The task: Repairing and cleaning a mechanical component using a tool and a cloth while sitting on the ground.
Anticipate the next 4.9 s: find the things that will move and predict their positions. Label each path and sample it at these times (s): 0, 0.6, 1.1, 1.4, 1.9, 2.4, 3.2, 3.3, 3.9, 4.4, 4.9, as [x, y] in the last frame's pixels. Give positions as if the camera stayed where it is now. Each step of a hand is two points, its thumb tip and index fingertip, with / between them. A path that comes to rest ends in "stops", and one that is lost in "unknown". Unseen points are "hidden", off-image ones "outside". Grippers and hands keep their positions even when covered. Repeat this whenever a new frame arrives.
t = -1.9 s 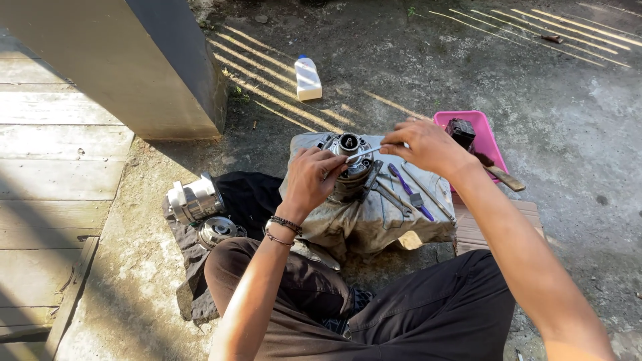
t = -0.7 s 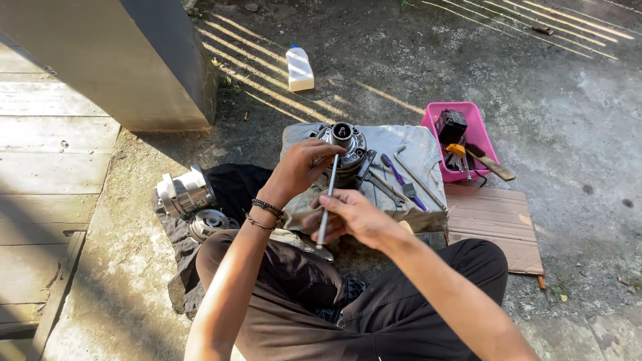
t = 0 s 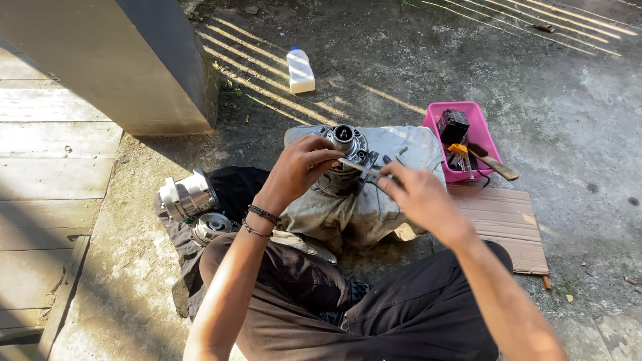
silver L-shaped socket wrench: [369, 171] [367, 143] [338, 201] [305, 189] [369, 156] [364, 137] [362, 140] [367, 153] [303, 192] [371, 160] [365, 145]
right hand: [382, 182]/[379, 181] [382, 142]/[381, 142] [333, 203]/[327, 215] [298, 188]/[287, 195] [385, 166]/[384, 163] [381, 136]/[379, 134] [379, 138]/[380, 140] [388, 159]/[387, 161] [301, 186]/[296, 193] [387, 167]/[385, 163] [383, 145]/[378, 146]

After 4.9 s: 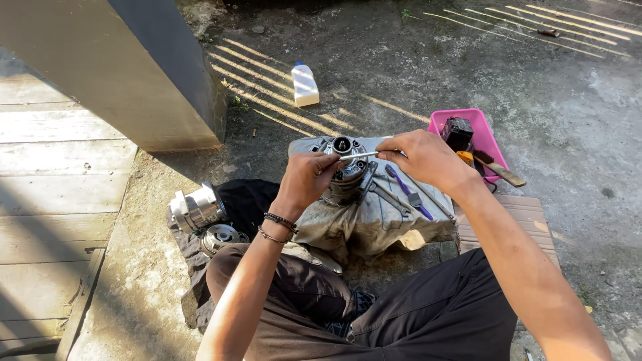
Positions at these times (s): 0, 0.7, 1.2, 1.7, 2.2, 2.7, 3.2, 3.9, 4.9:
silver L-shaped socket wrench: [367, 153] [361, 146] [361, 185] [319, 203] [370, 161] [367, 152] [369, 164] [316, 207] [372, 154]
right hand: [385, 154]/[380, 155] [377, 143]/[372, 144] [367, 199]/[371, 205] [307, 200]/[302, 211] [386, 165]/[386, 163] [385, 150]/[380, 149] [388, 172]/[386, 171] [298, 214]/[296, 231] [400, 150]/[397, 151]

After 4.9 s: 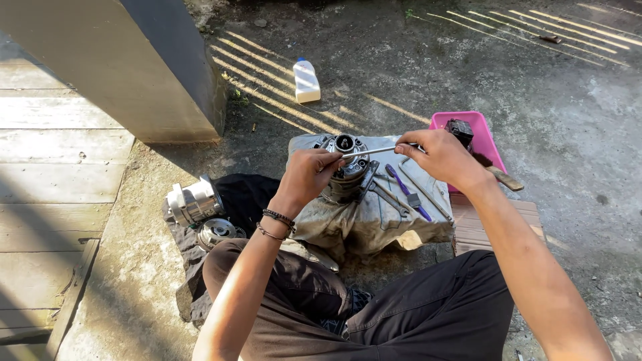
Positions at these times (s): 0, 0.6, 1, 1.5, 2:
silver L-shaped socket wrench: [375, 150] [321, 202] [319, 204] [362, 188] [374, 158]
right hand: [402, 147]/[399, 149] [306, 214]/[300, 224] [305, 212]/[296, 223] [376, 214]/[374, 210] [401, 159]/[397, 159]

